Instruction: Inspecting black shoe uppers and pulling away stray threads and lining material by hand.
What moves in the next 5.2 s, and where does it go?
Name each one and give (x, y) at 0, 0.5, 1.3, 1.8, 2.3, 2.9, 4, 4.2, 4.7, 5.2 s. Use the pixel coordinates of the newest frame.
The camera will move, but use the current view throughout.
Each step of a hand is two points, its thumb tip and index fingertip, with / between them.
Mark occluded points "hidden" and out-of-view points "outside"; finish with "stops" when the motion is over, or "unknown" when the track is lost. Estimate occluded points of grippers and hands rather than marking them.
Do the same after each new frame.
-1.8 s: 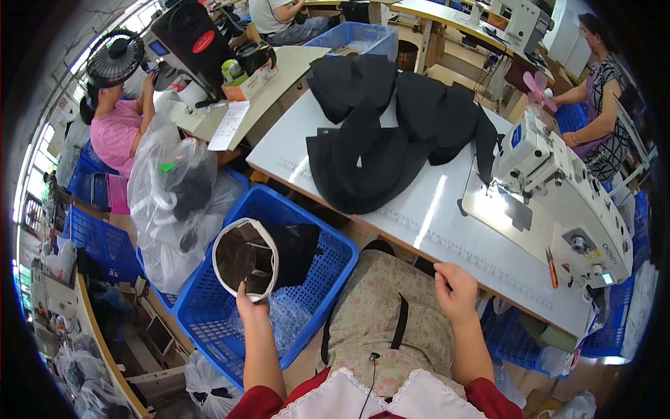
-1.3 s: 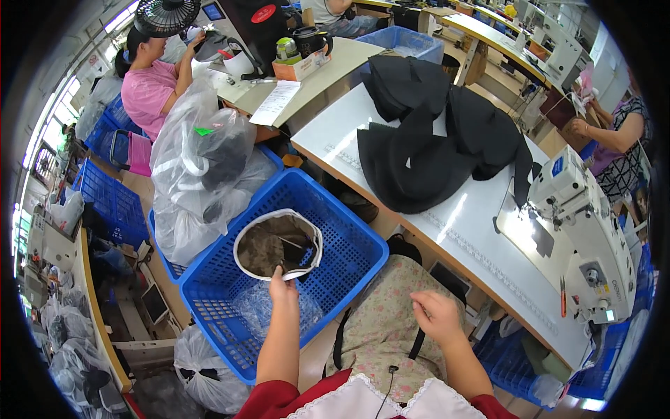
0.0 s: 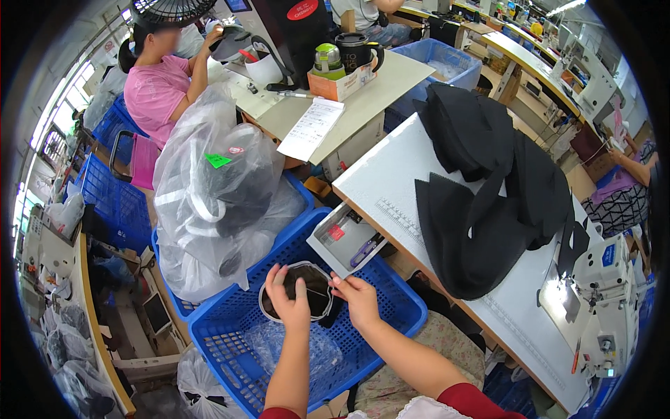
gray plastic drawer: (347, 240) (344, 248) (344, 254) stops
sewing needle with thread: hidden hidden hidden (329, 222) (364, 295) (419, 339) (596, 267) (599, 267) (484, 340) (485, 353)
left hand: (301, 281)/(285, 269) (310, 236)/(306, 230) (330, 229)/(329, 224) (329, 224)/(325, 218) (354, 257)/(352, 250) (406, 330)/(414, 312) (468, 331)/(464, 350) (464, 338)/(463, 348) (480, 348)/(476, 349) (481, 344)/(472, 351)
right hand: (336, 279)/(333, 275) (323, 301)/(322, 295) (336, 333)/(329, 327) (354, 324)/(346, 317) (368, 307)/(383, 290) (433, 359)/(429, 342) (589, 274)/(584, 264) (592, 272)/(588, 263) (500, 343)/(487, 323) (488, 361)/(485, 353)

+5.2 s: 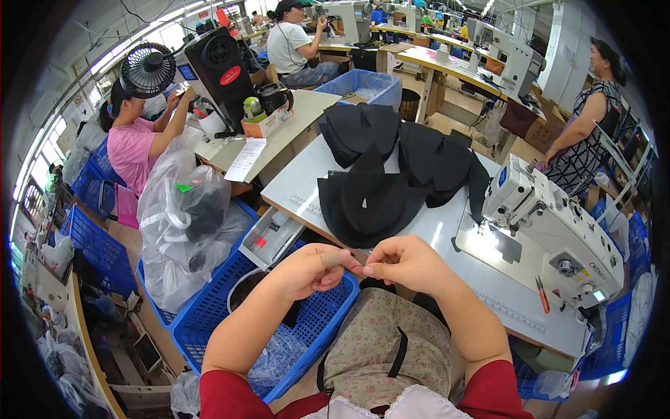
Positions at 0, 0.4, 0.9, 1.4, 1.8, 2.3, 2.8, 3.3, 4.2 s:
sewing needle with thread: (363, 267) (367, 271) (366, 257) (367, 256) (365, 256) (373, 244) (351, 273) (360, 261) (360, 261)
left hand: (350, 255)/(355, 270) (346, 267)/(351, 277) (357, 279)/(360, 273) (361, 272)/(365, 277) (348, 260)/(353, 267) (355, 254)/(357, 253) (346, 283)/(346, 286) (356, 275)/(351, 271) (357, 273)/(346, 266)
right hand: (366, 271)/(369, 271) (372, 272)/(374, 272) (372, 269)/(374, 270) (374, 262)/(377, 263) (372, 258)/(373, 260) (369, 260)/(375, 262) (358, 280)/(357, 274) (364, 269)/(365, 265) (366, 268)/(368, 265)

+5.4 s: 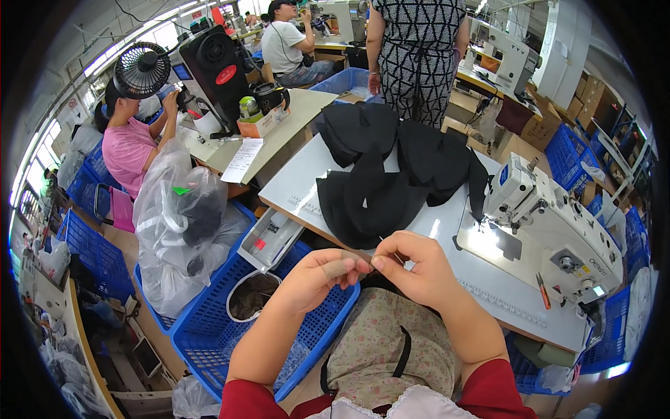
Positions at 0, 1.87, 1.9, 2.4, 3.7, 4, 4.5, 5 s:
black fleece-lined shoe upper with white rim: (255, 296) (255, 296) (255, 296) (259, 300) (380, 340) (402, 330) (399, 345) (388, 357)
sewing needle with thread: (382, 240) (361, 269) (354, 274) (378, 296) hidden hidden (390, 366) (380, 373)
left hand: (350, 264)/(363, 264) (321, 338)/(320, 339) (322, 337)/(321, 338) (254, 316)/(261, 314) (352, 349)/(358, 346) (359, 352)/(361, 345) (369, 373)/(366, 358) (363, 378)/(360, 364)
right hand: (378, 264)/(380, 261) (363, 268)/(358, 263) (360, 274)/(355, 270) (380, 297)/(377, 294) (425, 333)/(427, 330) (446, 335)/(451, 330) (397, 371)/(399, 369) (391, 384)/(390, 380)

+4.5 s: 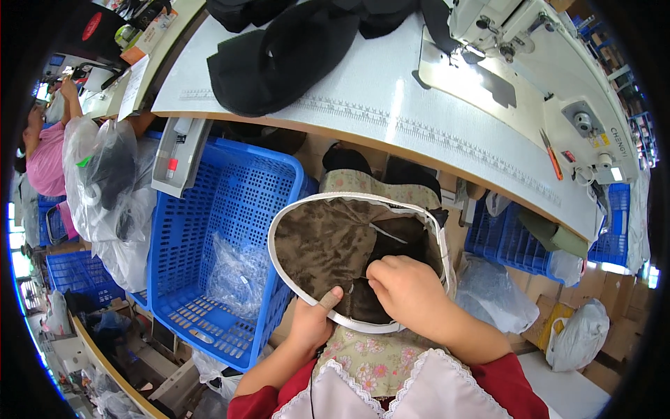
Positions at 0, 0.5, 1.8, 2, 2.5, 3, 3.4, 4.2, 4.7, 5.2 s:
sewing needle with thread: (364, 278) (353, 289) stops
right hand: (376, 283)/(377, 280) (372, 302)/(370, 296) (361, 296)/(365, 294) (361, 297)/(365, 294) (363, 298)/(363, 293) (366, 299)/(364, 292) (367, 300)/(364, 293) (363, 302)/(363, 297) (369, 305)/(366, 295) (368, 306)/(366, 296)

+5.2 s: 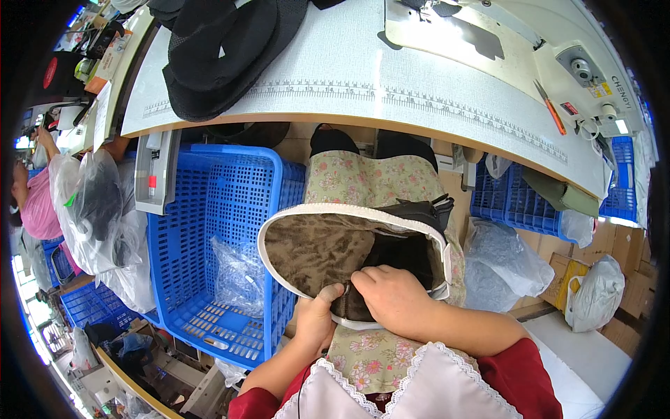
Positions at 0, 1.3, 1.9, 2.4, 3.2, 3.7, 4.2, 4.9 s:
black fleece-lined shoe upper with white rim: (354, 260) (361, 246) (355, 251) (349, 252) (349, 252) (349, 247) (350, 252) (351, 255)
sewing needle with thread: (349, 282) hidden (367, 250) (418, 261) (470, 246) (357, 274) (352, 278) (351, 279)
left hand: (339, 290)/(331, 266) (352, 291)/(344, 265) (351, 288)/(341, 259) (343, 287)/(331, 258) (340, 284)/(328, 258) (339, 281)/(331, 260) (340, 286)/(330, 263) (341, 286)/(333, 264)
right hand: (369, 297)/(364, 286) (355, 290)/(353, 283) (369, 255)/(366, 252) (418, 268)/(409, 260) (456, 264)/(453, 249) (371, 280)/(381, 278) (371, 288)/(374, 286) (372, 290)/(371, 287)

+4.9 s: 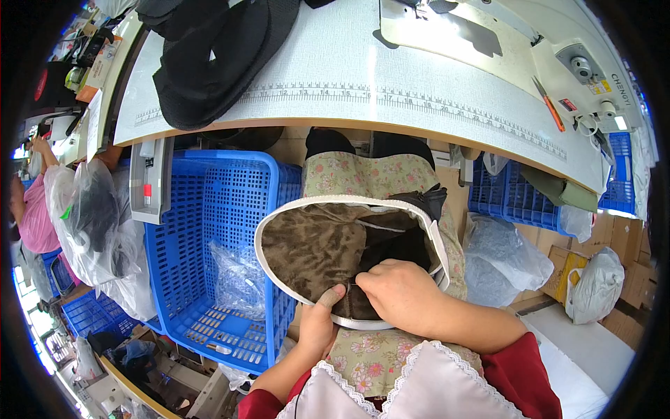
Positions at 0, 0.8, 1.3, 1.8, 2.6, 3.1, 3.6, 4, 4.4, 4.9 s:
sewing needle with thread: (352, 284) (351, 284) (350, 283) (356, 277) (372, 263) (468, 262) (355, 288) (353, 284) stops
right hand: (373, 294)/(372, 290) (367, 290)/(365, 285) (368, 290)/(366, 282) (359, 290)/(362, 284) (380, 262)/(369, 257) (464, 272)/(452, 259) (370, 292)/(377, 291) (375, 295)/(375, 290) stops

